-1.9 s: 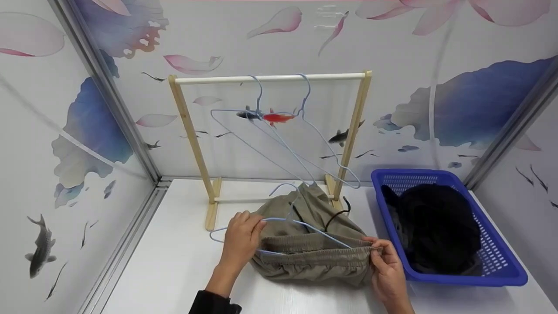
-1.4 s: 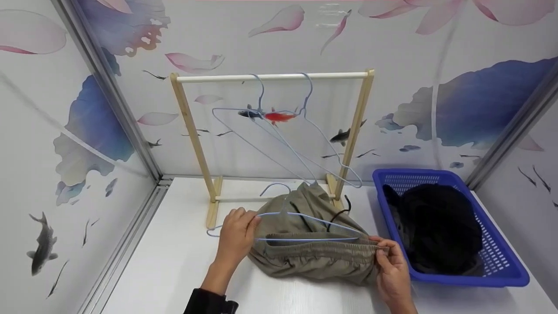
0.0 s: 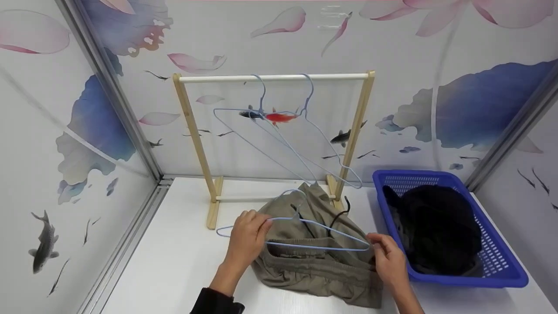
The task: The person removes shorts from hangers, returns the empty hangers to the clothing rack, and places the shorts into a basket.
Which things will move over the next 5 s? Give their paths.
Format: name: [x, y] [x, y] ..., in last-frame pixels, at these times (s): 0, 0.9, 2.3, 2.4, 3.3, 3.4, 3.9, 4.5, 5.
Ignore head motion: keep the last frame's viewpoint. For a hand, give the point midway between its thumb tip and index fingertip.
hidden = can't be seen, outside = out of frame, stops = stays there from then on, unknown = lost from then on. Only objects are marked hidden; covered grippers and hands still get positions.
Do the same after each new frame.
light blue wire hanger: [296, 229] [306, 236] [341, 216] [346, 214] [362, 205] [361, 203] [363, 194] [363, 168] [362, 151]
left hand: [276, 222] [290, 227] [293, 216] [293, 216] [292, 216] [292, 217] [292, 217] [299, 215] [306, 212]
right hand: [373, 239] [363, 250] [401, 241] [404, 240] [414, 229] [414, 227] [413, 218] [411, 200] [411, 184]

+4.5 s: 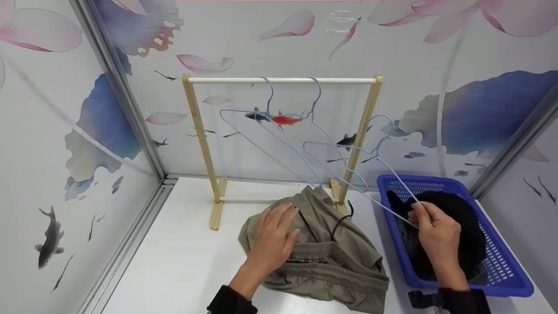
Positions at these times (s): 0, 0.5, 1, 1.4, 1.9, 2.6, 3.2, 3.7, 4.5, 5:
light blue wire hanger: [368, 173] [368, 155] [366, 139] [364, 131] [358, 137] [358, 142] stops
left hand: [303, 218] [310, 215] [314, 214] [315, 215] [313, 218] [309, 221] [301, 221] [299, 222] [300, 227] [301, 233]
right hand: [416, 205] [416, 189] [416, 173] [413, 167] [408, 169] [405, 179] [412, 184] [384, 218] [364, 238] [352, 247]

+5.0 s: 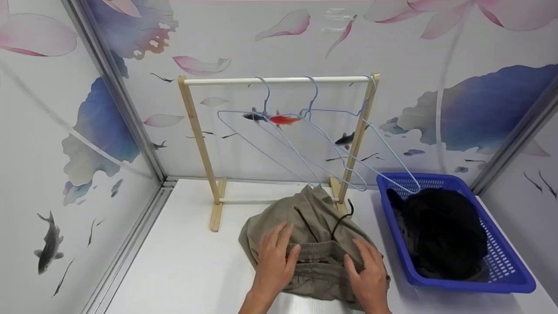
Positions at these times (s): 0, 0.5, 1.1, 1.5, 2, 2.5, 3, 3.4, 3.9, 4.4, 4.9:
khaki shorts: [315, 247] [315, 247] [315, 247] [311, 242] [309, 240] [309, 239] [310, 244] [315, 247] [316, 254] [320, 254] [331, 256]
left hand: [300, 233] [302, 238] [296, 238] [294, 237] [290, 239] [289, 239] [293, 243] [298, 244] [300, 244] [299, 242] [305, 242]
right hand: [353, 246] [337, 257] [321, 255] [318, 245] [310, 240] [308, 241] [311, 245] [319, 250] [332, 257] [338, 248] [347, 245]

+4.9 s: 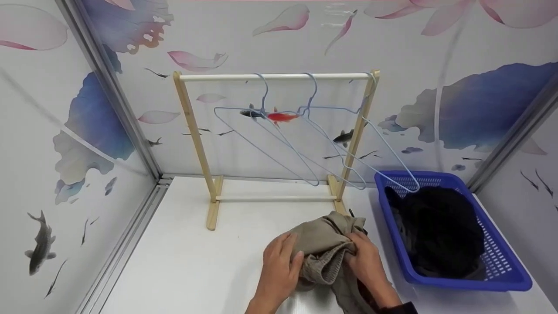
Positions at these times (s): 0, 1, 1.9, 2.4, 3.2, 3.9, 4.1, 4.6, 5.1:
khaki shorts: [330, 256] [362, 247] [398, 236] [408, 229] [426, 227] [436, 218] stops
left hand: [303, 241] [323, 247] [327, 247] stops
right hand: [345, 243] [384, 231] [427, 219] [439, 212] [459, 206] [472, 200] [475, 202] [477, 208] [461, 210]

